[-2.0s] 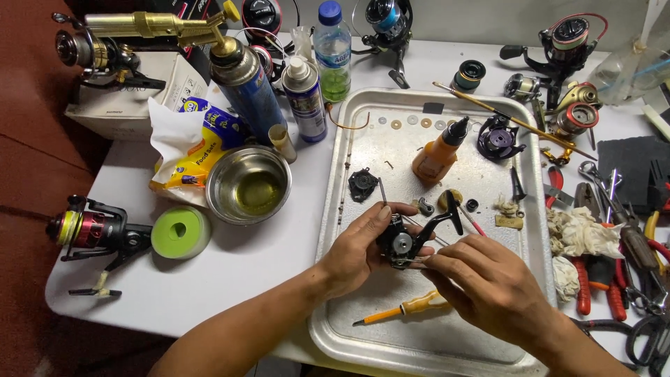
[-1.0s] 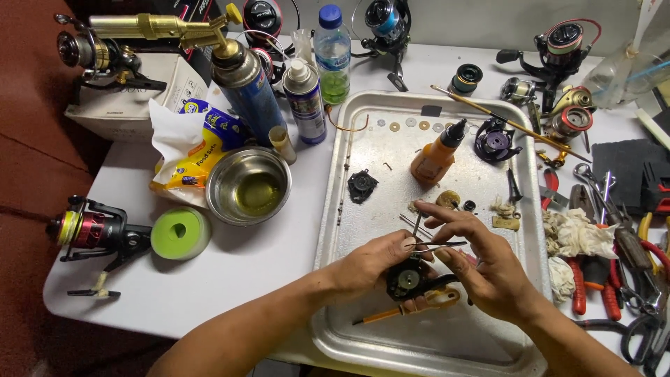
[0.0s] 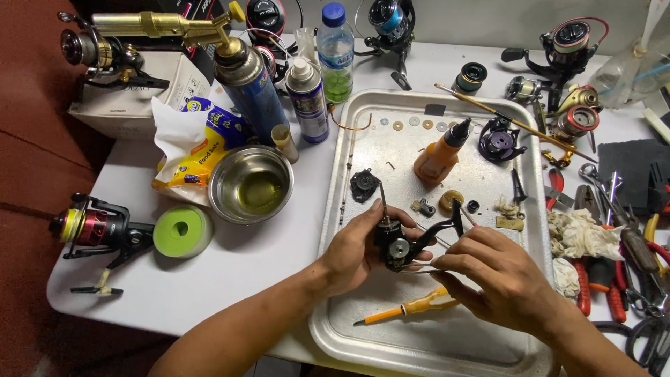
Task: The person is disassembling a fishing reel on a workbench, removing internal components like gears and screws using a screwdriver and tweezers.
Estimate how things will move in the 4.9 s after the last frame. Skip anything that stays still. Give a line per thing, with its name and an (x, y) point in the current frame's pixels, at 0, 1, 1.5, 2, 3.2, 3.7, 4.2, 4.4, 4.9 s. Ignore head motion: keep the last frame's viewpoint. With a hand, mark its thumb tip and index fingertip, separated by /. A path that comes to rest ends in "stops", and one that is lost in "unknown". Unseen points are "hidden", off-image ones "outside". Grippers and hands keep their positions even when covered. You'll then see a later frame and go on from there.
black fishing reel body: (398, 247) (394, 256) (416, 305) (415, 303) (415, 304) (414, 299) (390, 239) (377, 226) (382, 231)
metal tweezers: (424, 270) (448, 272) (448, 272) (448, 272) (448, 272) (448, 272) (448, 272) (448, 272) (436, 266)
left hand: (382, 200)/(414, 224) (398, 228)/(413, 236) (422, 294)/(442, 290) (418, 292)/(442, 290) (425, 278)/(440, 285) (431, 272)/(440, 280) (377, 197)/(404, 219) (363, 186)/(391, 198) (367, 191)/(396, 206)
right hand: (433, 271)/(434, 263) (460, 268)/(458, 264) (441, 249)/(425, 245) (444, 238)/(438, 244) (437, 249)/(439, 254) (431, 244)/(432, 253) (467, 231)/(469, 223) (447, 264)/(449, 254) (441, 273)/(440, 264)

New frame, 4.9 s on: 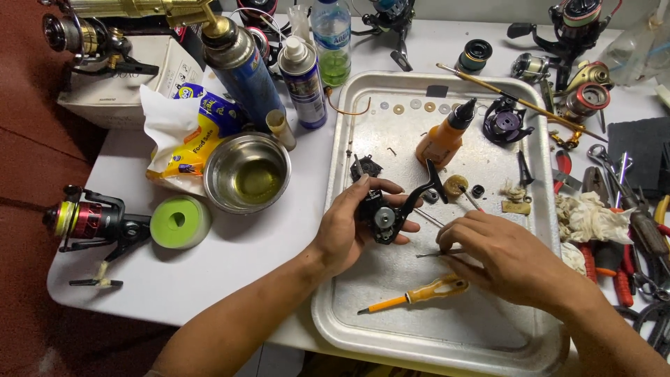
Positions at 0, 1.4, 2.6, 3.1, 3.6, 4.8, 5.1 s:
black fishing reel body: (383, 218) (392, 230) (387, 225) (387, 225) (387, 226) (346, 186) (323, 173)
metal tweezers: (440, 253) (418, 245) (412, 246) (411, 246) (411, 246) (418, 267) (419, 258)
left hand: (367, 176)/(398, 191) (383, 187)/(414, 201) (373, 180)/(404, 178) (374, 180)/(406, 183) (375, 181)/(407, 188) (320, 148)/(348, 143) (292, 139)/(322, 127)
right hand: (444, 259)/(444, 250) (421, 254)/(417, 242) (420, 255)/(417, 241) (420, 254)/(417, 240) (420, 253)/(416, 236) (427, 266)/(427, 260) (423, 263)/(427, 255)

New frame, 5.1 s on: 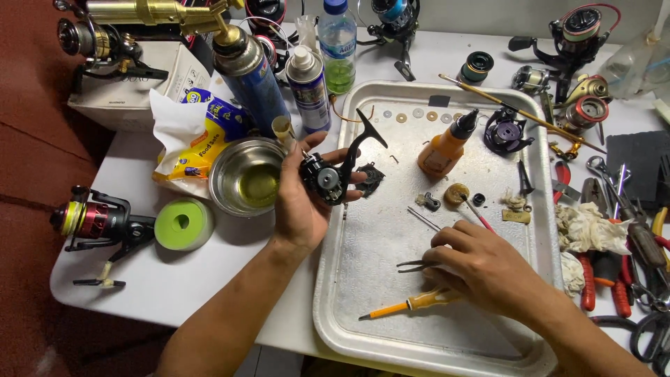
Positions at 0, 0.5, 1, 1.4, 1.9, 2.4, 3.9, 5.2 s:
black fishing reel body: (327, 180) (311, 167) (326, 169) (357, 190) (359, 190) (360, 194) (387, 228) (377, 227)
left hand: (298, 146)/(326, 135) (272, 138)/(305, 125) (290, 142)/(322, 129) (322, 162)/(356, 153) (326, 160)/(359, 156) (328, 160)/(363, 160) (405, 217)/(409, 210) (384, 202)/(404, 202)
right hand: (424, 270)/(428, 262) (428, 252)/(435, 250) (449, 236)/(458, 236) (559, 152)/(565, 153) (525, 216)/(524, 197) (529, 219)/(534, 200) (453, 237)/(453, 223) (403, 313)/(419, 297)

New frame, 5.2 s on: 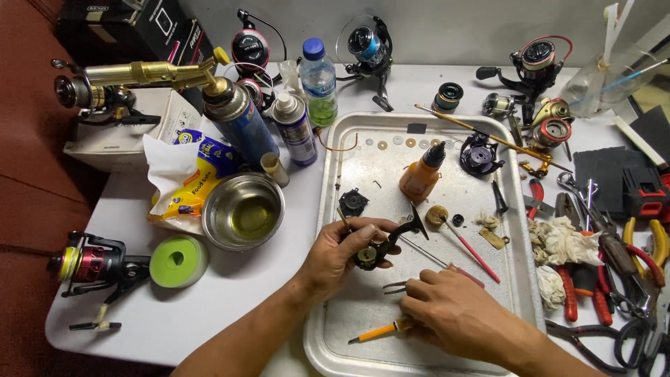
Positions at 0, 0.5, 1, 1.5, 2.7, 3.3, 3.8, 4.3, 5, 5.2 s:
black fishing reel body: (367, 252) (366, 251) (365, 250) (364, 243) (362, 235) (366, 237) (365, 237) (360, 232) stops
yellow screwdriver: (401, 326) (435, 255) (439, 251) (444, 262) (427, 263) stops
left hand: (373, 229)/(391, 227) (367, 224)/(374, 233) (369, 224)/(376, 231) (379, 239)/(384, 242) (349, 211)/(369, 200) (356, 219)/(375, 201) (360, 224)/(375, 199) (370, 232)/(370, 194) (364, 229)/(369, 193) (362, 228)/(362, 187)
right hand: (399, 333)/(413, 317) (436, 272)/(442, 250) (439, 266)/(443, 244) (448, 269)/(438, 264) (431, 272)/(430, 261) (427, 274)/(429, 262) (426, 276)/(434, 265) (424, 272)/(431, 265) (420, 284)/(433, 265) (422, 275)/(432, 266)

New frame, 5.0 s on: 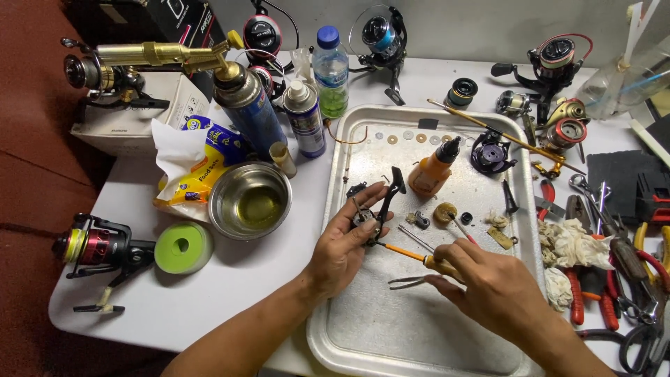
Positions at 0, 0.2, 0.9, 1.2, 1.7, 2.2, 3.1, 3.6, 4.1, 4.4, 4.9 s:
left hand: (373, 222)/(379, 187) (371, 222)/(373, 181) (374, 225)/(383, 190) (381, 245)/(389, 205) (380, 249)/(386, 217) (368, 247)/(384, 214) stops
right hand: (427, 281)/(441, 263) (429, 272)/(440, 264) (434, 279)/(438, 258) (429, 269)/(436, 254) (427, 276)/(434, 250) (427, 274)/(438, 262) (428, 269)/(442, 259) (428, 270)/(441, 262) (431, 267)/(439, 257) (427, 271)/(445, 267) (430, 267)/(445, 265)

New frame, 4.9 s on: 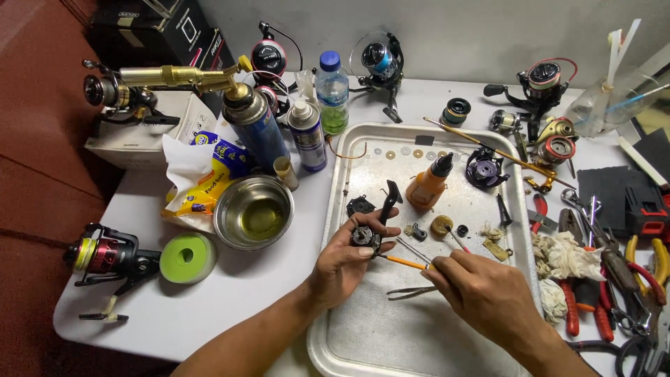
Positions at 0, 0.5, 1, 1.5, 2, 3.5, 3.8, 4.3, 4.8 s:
right hand: (427, 277)/(442, 276) (416, 295)/(431, 263) (429, 287)/(439, 270) (432, 284)/(437, 268) (432, 287)/(427, 275) (425, 288)/(437, 278) (433, 292)/(437, 269) (438, 294)/(436, 244) (451, 299)/(456, 271)

